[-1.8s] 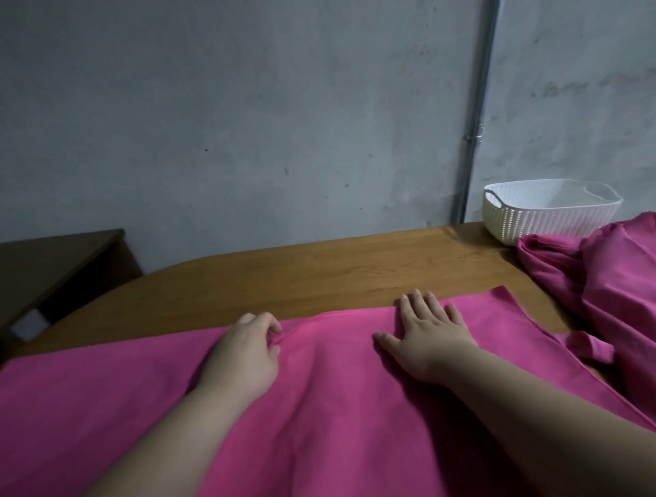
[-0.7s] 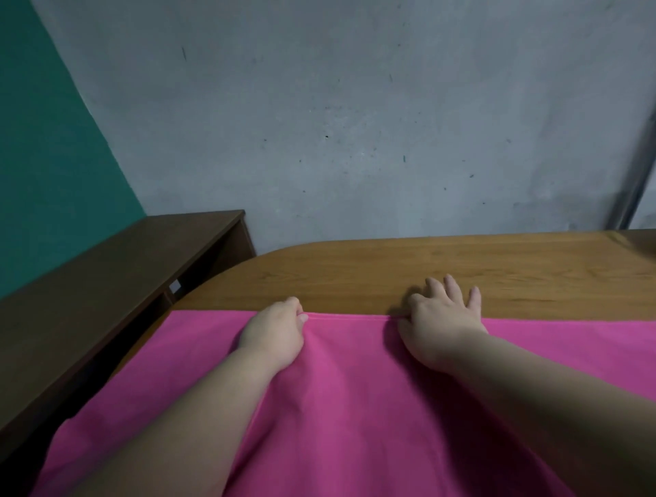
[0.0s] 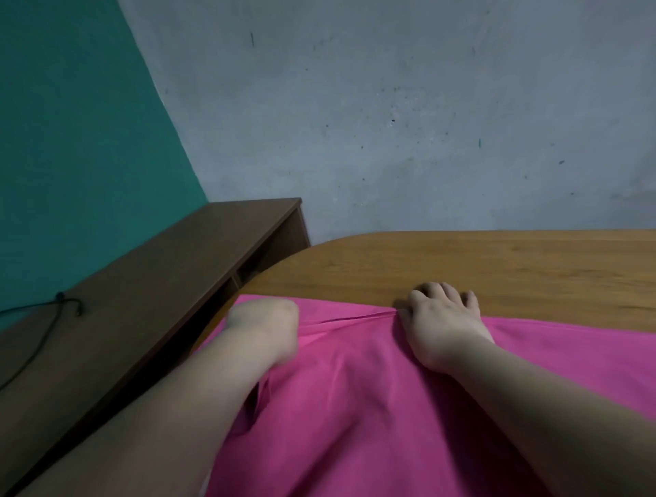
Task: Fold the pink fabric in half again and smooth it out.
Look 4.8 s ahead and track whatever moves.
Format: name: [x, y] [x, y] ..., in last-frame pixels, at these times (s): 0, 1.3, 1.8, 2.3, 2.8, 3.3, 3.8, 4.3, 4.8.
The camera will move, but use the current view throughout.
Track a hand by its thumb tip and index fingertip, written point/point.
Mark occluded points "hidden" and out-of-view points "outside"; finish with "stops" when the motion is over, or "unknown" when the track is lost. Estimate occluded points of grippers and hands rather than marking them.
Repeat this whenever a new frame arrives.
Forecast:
flat pink fabric with white tag: [512, 405] [318, 392] [321, 431] [307, 444] [304, 463] [312, 465] [336, 467] [407, 488] [434, 442]
left hand: [279, 329]/[286, 325] [229, 299]/[227, 305] [158, 392]/[170, 393] [133, 434]/[141, 440] [83, 453]/[81, 443] [98, 453]/[93, 422] [197, 435]/[211, 389] [234, 463]/[228, 394] [260, 328]/[268, 306]
right hand: [403, 302]/[403, 303] [255, 302]/[263, 310] [244, 298]/[256, 312] [240, 299]/[254, 312] [238, 297]/[247, 290] [233, 300]/[242, 304] [231, 348]/[268, 337] [258, 365]/[271, 324] [328, 350]/[322, 321]

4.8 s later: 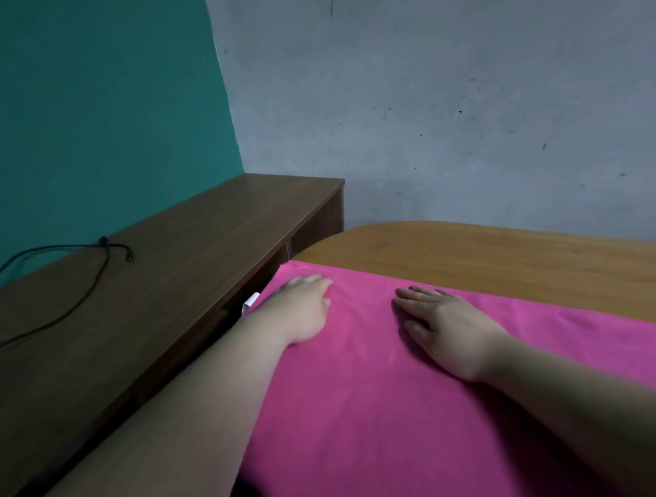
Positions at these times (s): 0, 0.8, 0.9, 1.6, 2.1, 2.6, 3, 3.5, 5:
flat pink fabric with white tag: [518, 420] [490, 405] [491, 406] [511, 398] [508, 398] [561, 415] [578, 416] [600, 392] outside
left hand: [328, 294]/[331, 274] [309, 250]/[309, 257] [312, 255]/[311, 264] [297, 253]/[293, 255] [298, 256]/[292, 252] [420, 313]/[408, 282] [576, 367]/[534, 311] outside/[631, 314] outside/[601, 391]
right hand: [404, 321]/[391, 294] [414, 318]/[389, 291] [409, 316]/[389, 292] [461, 291]/[471, 290] [463, 277]/[467, 287] [481, 335]/[484, 306] [603, 356]/[594, 310] outside outside

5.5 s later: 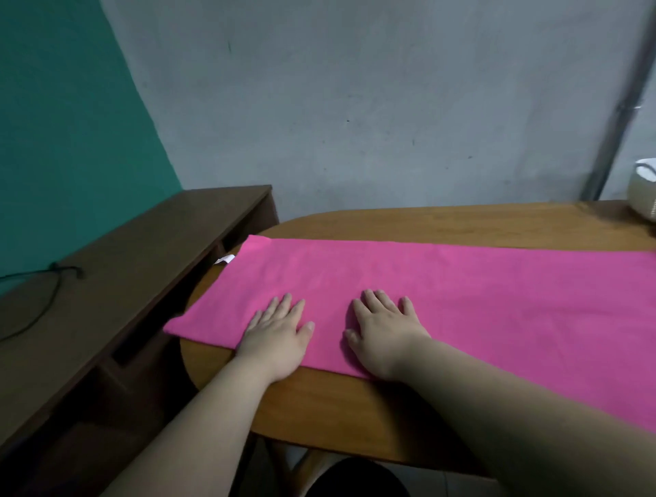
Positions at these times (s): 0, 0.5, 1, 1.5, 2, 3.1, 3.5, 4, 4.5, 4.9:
flat pink fabric with white tag: [446, 305] [430, 311] [429, 317] [440, 337] [454, 376] [473, 312] [427, 306] [419, 290] [416, 285] [404, 282]
left hand: [310, 319]/[303, 293] [236, 309]/[211, 294] [438, 423]/[411, 344] [444, 465]/[409, 372] [353, 456]/[374, 435] [319, 141]/[312, 145] [370, 241]/[369, 243] [372, 242]/[374, 229] [301, 287]/[296, 278] [292, 263]/[278, 267]
right hand: [345, 326]/[355, 300] [314, 329]/[316, 296] [564, 406]/[556, 379] outside/[628, 404] outside outside [506, 235]/[506, 236] [482, 224]/[486, 227] [354, 255]/[357, 255] [353, 240]/[353, 251]

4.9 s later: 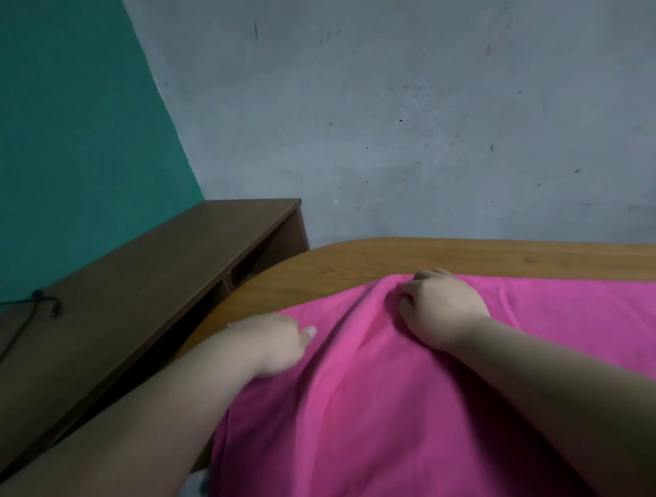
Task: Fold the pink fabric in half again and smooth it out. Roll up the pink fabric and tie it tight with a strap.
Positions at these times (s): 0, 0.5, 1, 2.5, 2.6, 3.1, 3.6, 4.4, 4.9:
flat pink fabric with white tag: [487, 374] [484, 364] [478, 376] [526, 370] [541, 379] [633, 469] outside outside [574, 429]
left hand: [313, 323]/[296, 320] [299, 290]/[293, 269] [282, 322]/[269, 293] outside outside outside unknown
right hand: [404, 295]/[402, 304] [403, 294]/[402, 300] [351, 313]/[369, 280] outside outside outside unknown

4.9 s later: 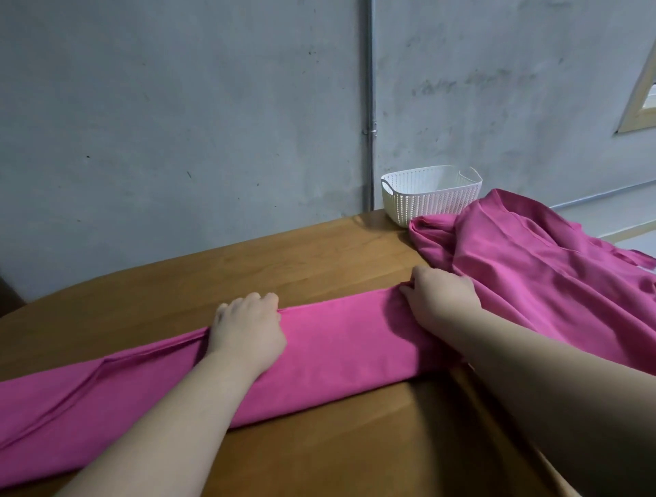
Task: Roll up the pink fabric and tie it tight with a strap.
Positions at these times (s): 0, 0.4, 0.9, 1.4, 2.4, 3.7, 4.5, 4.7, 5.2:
flat pink fabric with white tag: [220, 374] [214, 383] [218, 365] [216, 365] [191, 379] [206, 375] [195, 369] [195, 370] [147, 393]
left hand: [274, 309]/[273, 310] [274, 313]/[268, 316] [258, 296]/[255, 301] [262, 292]/[261, 298] [145, 366]/[145, 342] [71, 377]/[71, 365] outside outside outside
right hand: [403, 279]/[417, 285] [393, 273]/[405, 275] [323, 291]/[329, 284] [338, 282]/[360, 252] [274, 301]/[287, 276] [171, 330]/[206, 313] [86, 368]/[110, 362] [87, 367]/[113, 361] outside/[1, 405]

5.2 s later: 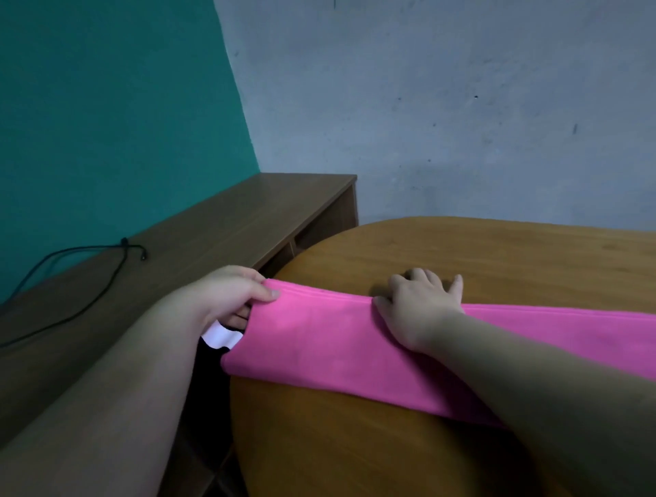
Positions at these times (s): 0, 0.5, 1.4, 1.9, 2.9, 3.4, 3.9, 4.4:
flat pink fabric with white tag: [543, 364] [439, 348] [356, 356] [350, 360] [361, 355] [402, 344] [486, 360] [513, 363]
left hand: [273, 300]/[271, 299] [253, 313]/[261, 313] [247, 350]/[244, 363] [234, 350]/[239, 352] [237, 345]/[227, 357] [269, 325]/[283, 296] [282, 333]/[274, 301] [334, 335]/[330, 299]
right hand: [376, 292]/[391, 294] [277, 298]/[291, 296] [271, 289]/[279, 300] [274, 288]/[276, 292] [279, 289]/[286, 291] [298, 315]/[308, 320] [333, 340]/[352, 297] [368, 354]/[360, 308]

